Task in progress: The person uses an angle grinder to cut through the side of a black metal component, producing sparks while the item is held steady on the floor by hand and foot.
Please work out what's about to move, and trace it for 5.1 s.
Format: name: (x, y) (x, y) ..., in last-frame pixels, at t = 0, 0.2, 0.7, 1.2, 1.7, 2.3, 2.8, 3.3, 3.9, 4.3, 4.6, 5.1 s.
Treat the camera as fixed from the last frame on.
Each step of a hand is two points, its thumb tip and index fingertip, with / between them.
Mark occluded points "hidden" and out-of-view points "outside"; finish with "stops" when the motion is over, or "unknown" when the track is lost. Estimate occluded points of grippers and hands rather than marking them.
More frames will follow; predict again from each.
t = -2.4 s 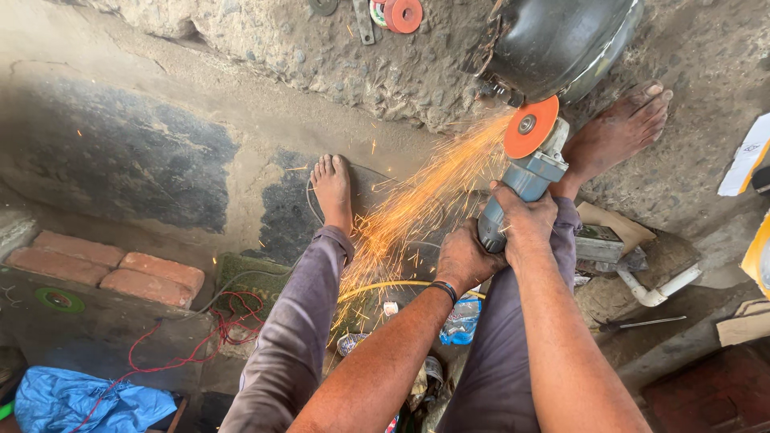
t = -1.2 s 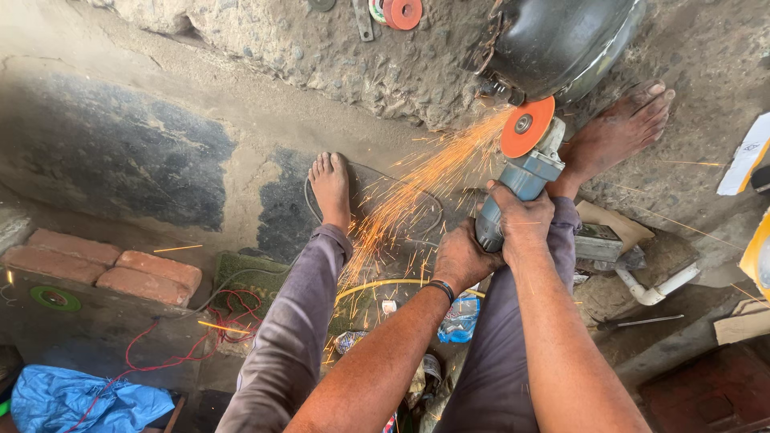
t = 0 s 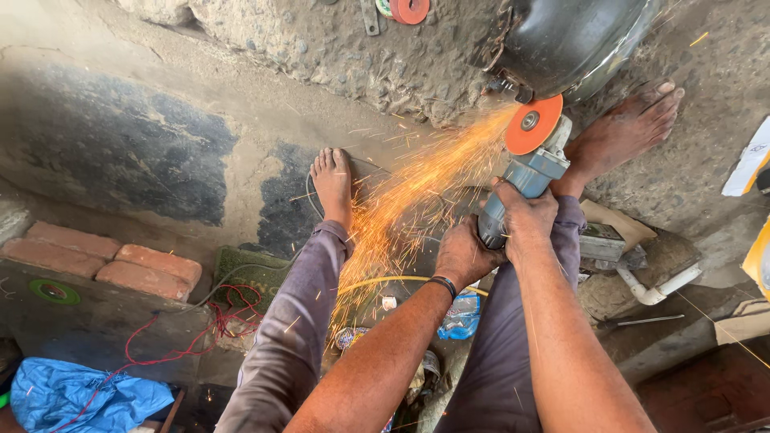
blue-grey angle grinder with orange disc: (528, 173) (527, 172) (528, 172) (526, 172) (530, 169) (529, 169) (528, 167) (528, 164) (524, 163) (523, 162) (525, 161) (531, 189)
left hand: (507, 258)/(480, 230) (506, 256)/(480, 229) (506, 255)/(480, 230) (507, 256)/(480, 229) (506, 252)/(478, 230) (506, 250)/(480, 227) (508, 249)/(482, 223) (507, 248)/(475, 224) (507, 248)/(480, 222) (505, 245)/(476, 216) (505, 244)/(480, 219) (485, 300)/(464, 229)
right hand: (496, 180)/(512, 176) (495, 180)/(511, 174) (495, 179)/(510, 174) (494, 179)/(509, 175) (497, 177)/(510, 169) (495, 176)/(512, 168) (495, 175)/(510, 165) (495, 174)/(509, 165) (492, 172)/(508, 161) (491, 173)/(504, 165) (494, 173)/(505, 166) (507, 200)/(507, 194)

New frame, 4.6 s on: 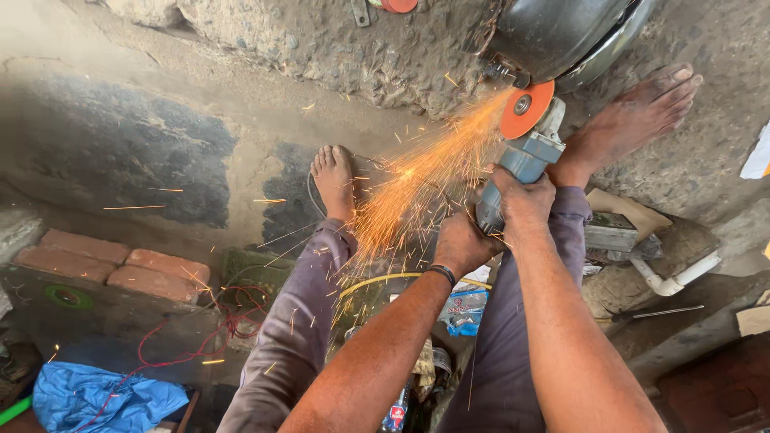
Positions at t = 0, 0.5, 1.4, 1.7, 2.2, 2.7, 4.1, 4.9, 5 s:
blue-grey angle grinder with orange disc: (525, 158) (530, 185) (343, 147) outside outside outside outside outside outside
left hand: (506, 242)/(481, 218) (486, 299)/(463, 227) (368, 239)/(335, 213) (263, 76)/(218, 65) outside/(212, 13) (261, 5)/(216, 17) (261, 7)/(216, 16) (264, 16)/(218, 22) (262, 13)/(215, 20)
right hand: (492, 170)/(504, 163) (505, 197)/(506, 192) (372, 204)/(388, 189) (378, 270)/(378, 261) (374, 275)/(376, 270) (376, 269)/(377, 264) (373, 267)/(375, 264) unknown

